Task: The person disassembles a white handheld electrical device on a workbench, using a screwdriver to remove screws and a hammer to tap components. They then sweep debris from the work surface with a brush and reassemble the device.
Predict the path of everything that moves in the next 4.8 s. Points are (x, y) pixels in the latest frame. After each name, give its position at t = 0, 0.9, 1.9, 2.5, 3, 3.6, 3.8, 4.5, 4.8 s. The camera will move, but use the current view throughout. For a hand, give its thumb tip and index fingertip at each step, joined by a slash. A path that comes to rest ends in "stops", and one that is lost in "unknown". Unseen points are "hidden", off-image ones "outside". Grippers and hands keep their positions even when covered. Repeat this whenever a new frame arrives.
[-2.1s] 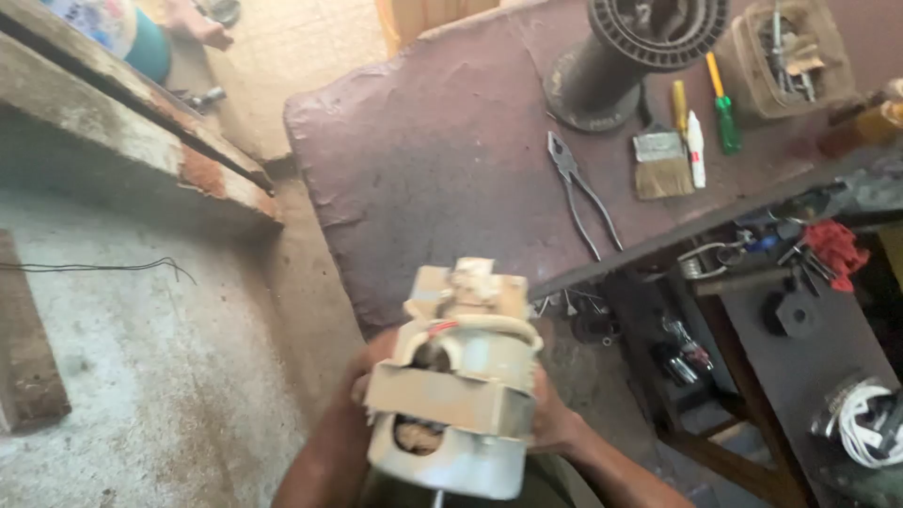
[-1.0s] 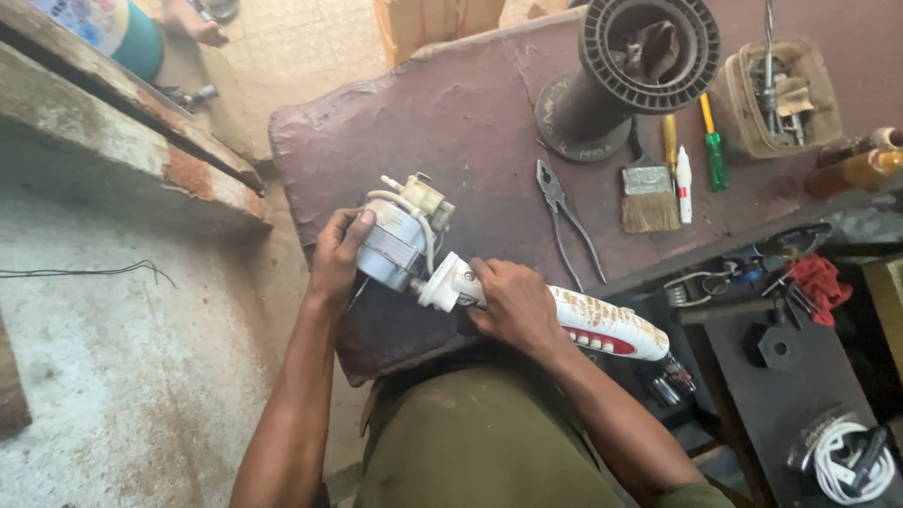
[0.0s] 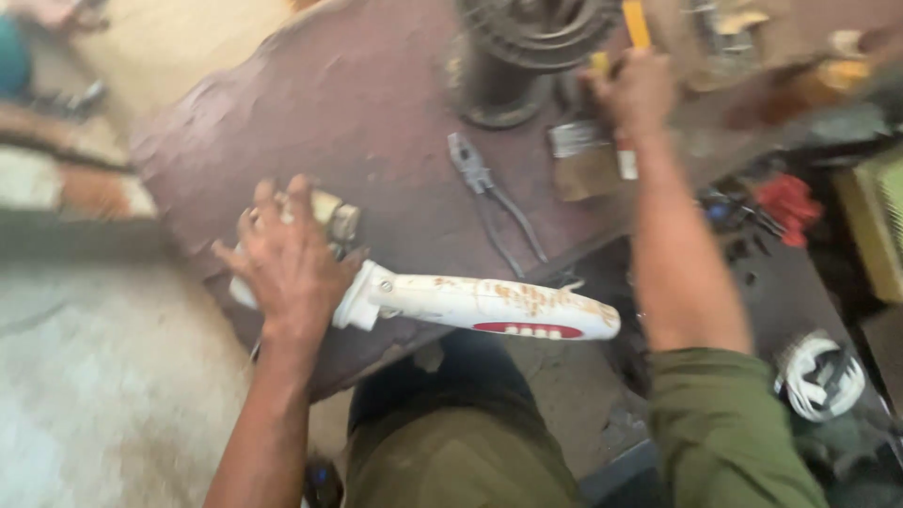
fan motor with white control stem: (367, 295) (329, 312) (331, 312) (333, 310) (329, 312) (330, 314) stops
small yellow screwdriver: (601, 66) (330, 276) (266, 287) (287, 282) (289, 297) (288, 299) (274, 312) (276, 309) (263, 315)
left hand: (358, 256)/(299, 184) (319, 266)/(264, 192) (319, 261)/(267, 195) (319, 262)/(269, 196) (314, 261)/(261, 199) (320, 263)/(259, 204) (316, 267)/(258, 203) stops
right hand: (588, 82)/(626, 79) (424, 277)/(412, 256) (353, 260)/(346, 275) (364, 276)/(355, 254) (361, 255)/(363, 267) (361, 256)/(378, 279) (356, 267)/(369, 287) (351, 274)/(362, 286) (366, 272)/(341, 248)

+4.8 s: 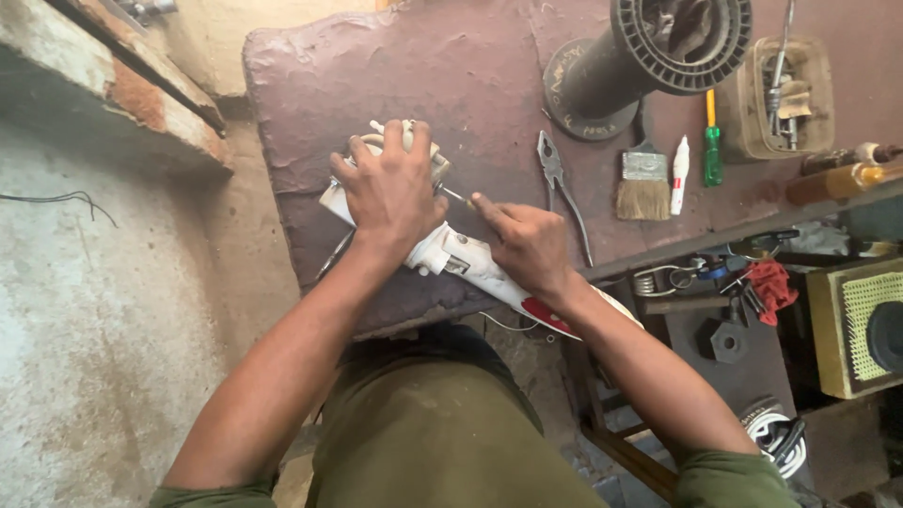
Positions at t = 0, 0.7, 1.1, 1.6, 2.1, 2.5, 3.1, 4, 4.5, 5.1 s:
small yellow screwdriver: (468, 202) (471, 212) (468, 214) (473, 211) (471, 205) (495, 196) (493, 186) (491, 170) stops
small metal screw: hidden hidden hidden hidden hidden hidden hidden (439, 191) (477, 180) (499, 164)
left hand: (435, 201)/(415, 127) (436, 201)/(418, 128) (435, 204)/(418, 129) (438, 203)/(418, 131) (438, 202)/(417, 128) (437, 199)/(418, 125) (429, 201)/(420, 125) (434, 211)/(425, 125) (423, 213)/(425, 132) (424, 220)/(447, 155)
right hand: (484, 217)/(473, 189) (483, 206)/(488, 189) (469, 226)/(469, 231) (481, 225)/(484, 227) (476, 226)/(479, 221) (488, 212)/(489, 202) (444, 192)/(443, 191) (442, 193)/(446, 187) (470, 190)/(472, 176) (510, 166)/(504, 152)

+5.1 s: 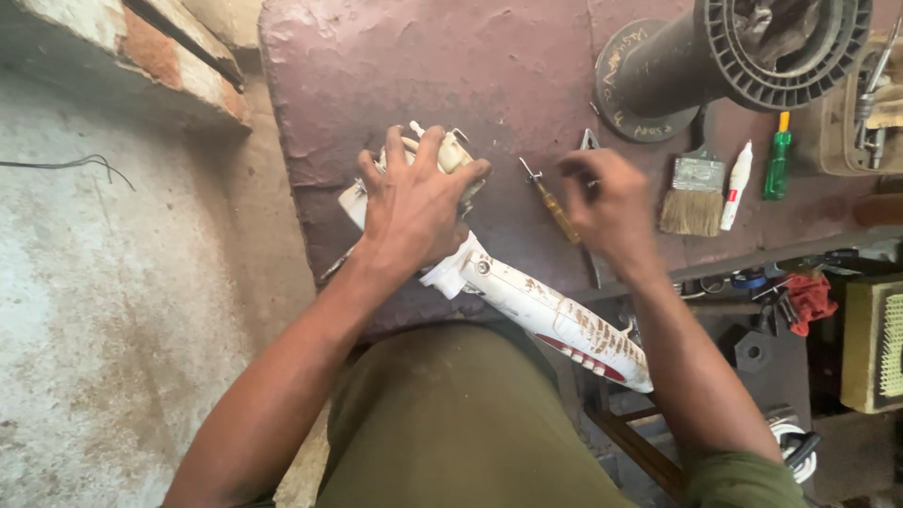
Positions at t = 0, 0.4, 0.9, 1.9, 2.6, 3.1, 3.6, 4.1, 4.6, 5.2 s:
fan motor with white control stem: (460, 267) (473, 266) (468, 268) (483, 273) (483, 273) (483, 273) (513, 264) stops
small metal screw: (536, 175) (536, 175) (532, 196) (521, 255) (487, 275) (492, 242) (496, 216) hidden hidden hidden
left hand: (454, 236)/(484, 168) (463, 226)/(489, 167) (463, 228)/(490, 168) (512, 270)/(513, 249) (477, 294)/(474, 269) (468, 266)/(467, 245) (479, 229)/(495, 155) stops
right hand: (553, 183)/(548, 168) (571, 186)/(564, 168) (566, 179)/(559, 166) (554, 255)/(543, 249) (506, 289)/(497, 274) (515, 249)/(512, 232) (509, 226)/(503, 212) (507, 212)/(513, 200) (494, 224)/(493, 217) (494, 212)/(496, 206)

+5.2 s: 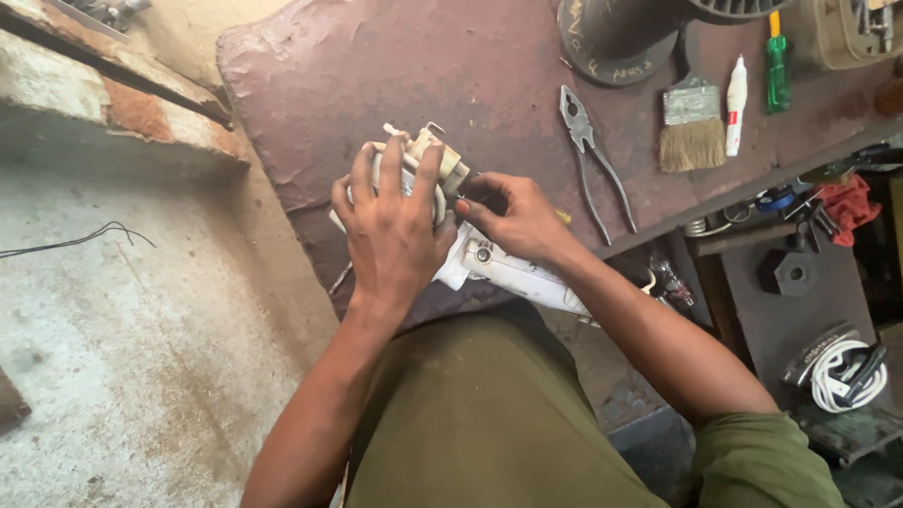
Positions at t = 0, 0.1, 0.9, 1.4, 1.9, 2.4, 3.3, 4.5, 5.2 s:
small yellow screwdriver: (562, 216) (562, 216) (502, 216) (501, 227) (503, 225) (497, 221) (508, 231) (477, 219) (467, 223)
left hand: (443, 219)/(434, 148) (442, 214)/(435, 146) (450, 205)/(426, 144) (448, 205)/(425, 144) (450, 206)/(427, 145) (445, 202)/(427, 143) (451, 212)/(430, 142) (439, 197)/(426, 144) (428, 207)/(418, 147)
right hand: (454, 199)/(457, 192) (453, 203)/(460, 192) (513, 234)/(512, 210) (512, 250)/(510, 224) (509, 247)/(510, 221) (501, 240)/(501, 214) (489, 237)/(496, 219) (484, 216)/(485, 200) (488, 231)/(476, 200)

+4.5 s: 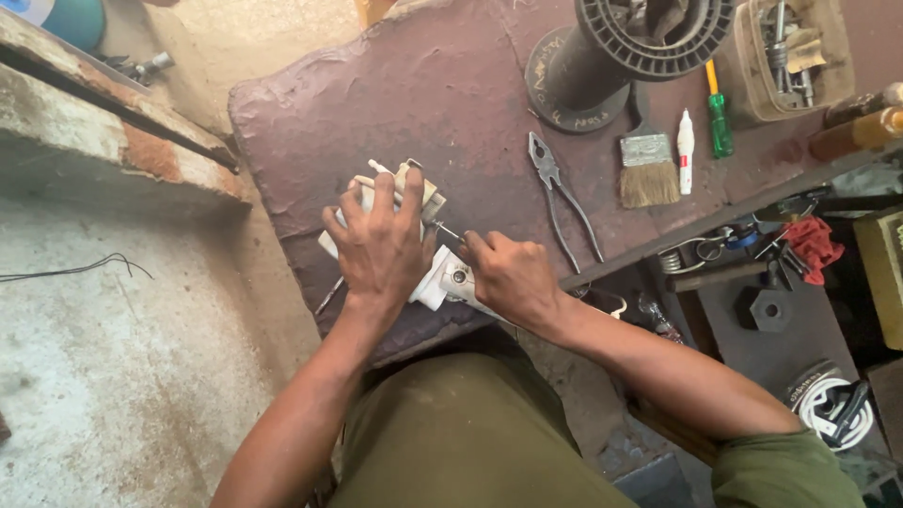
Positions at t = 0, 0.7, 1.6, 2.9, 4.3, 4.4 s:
small yellow screwdriver: (457, 237) (449, 239) (460, 237) (529, 190) (467, 230) (462, 233)
wide paintbrush with dark handle: (645, 150) (645, 150) (645, 150) (645, 150) (363, 215) (297, 330)
left hand: (423, 218)/(410, 170) (413, 227)/(403, 172) (407, 209)/(408, 168) (271, 281)/(250, 273) (239, 349)/(282, 278) (245, 341)/(298, 281)
right hand: (465, 236)/(466, 222) (468, 249)/(457, 221) (468, 245)/(467, 233) (540, 196)/(542, 170) (373, 244)/(360, 225) (335, 305)/(304, 291)

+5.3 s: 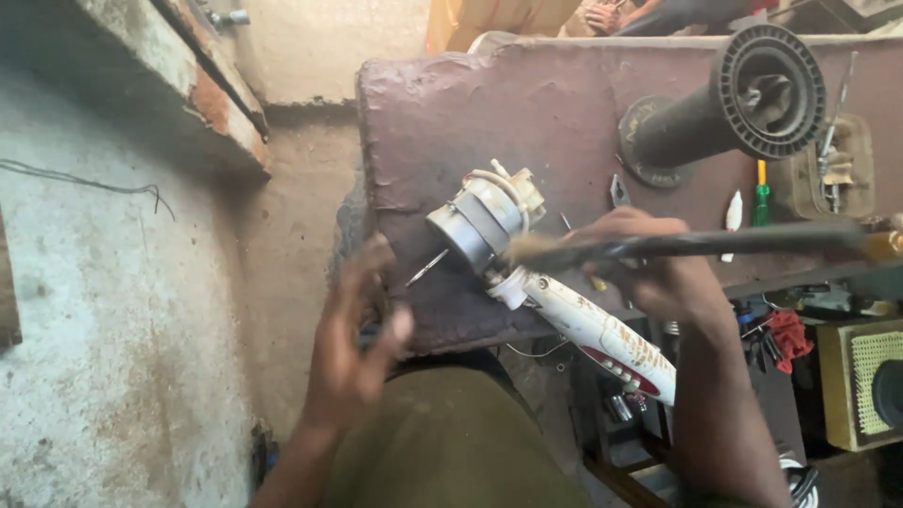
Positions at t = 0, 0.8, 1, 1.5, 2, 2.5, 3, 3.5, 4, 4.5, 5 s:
fan motor with white control stem: (512, 286) (498, 281) (501, 291) (506, 282) (506, 284) (490, 251) (481, 230) (527, 265) (554, 246) (571, 245) (583, 203)
wide paintbrush with dark handle: (593, 251) (429, 117) (447, 128) (519, 107) (534, 99) (499, 284) (495, 282) (608, 224) (623, 181) (631, 228) (559, 240)
left hand: (414, 307)/(388, 234) (396, 263)/(399, 250) (401, 265)/(402, 267) (398, 262)/(405, 273) (400, 257)/(405, 271) (391, 252)/(402, 273) (406, 250)/(409, 264) (480, 231)/(460, 234) (566, 195)/(532, 185) (652, 176)/(587, 171) (661, 165)/(616, 159)
right hand: (571, 268)/(556, 241) (475, 137)/(429, 140) (478, 140)/(465, 140) (540, 126)/(529, 102) (552, 144)/(537, 130) (536, 264)/(516, 240) (526, 259)/(503, 241) (578, 237)/(573, 204) (626, 209)/(623, 185) (622, 250)/(617, 221) (586, 261)/(577, 228)

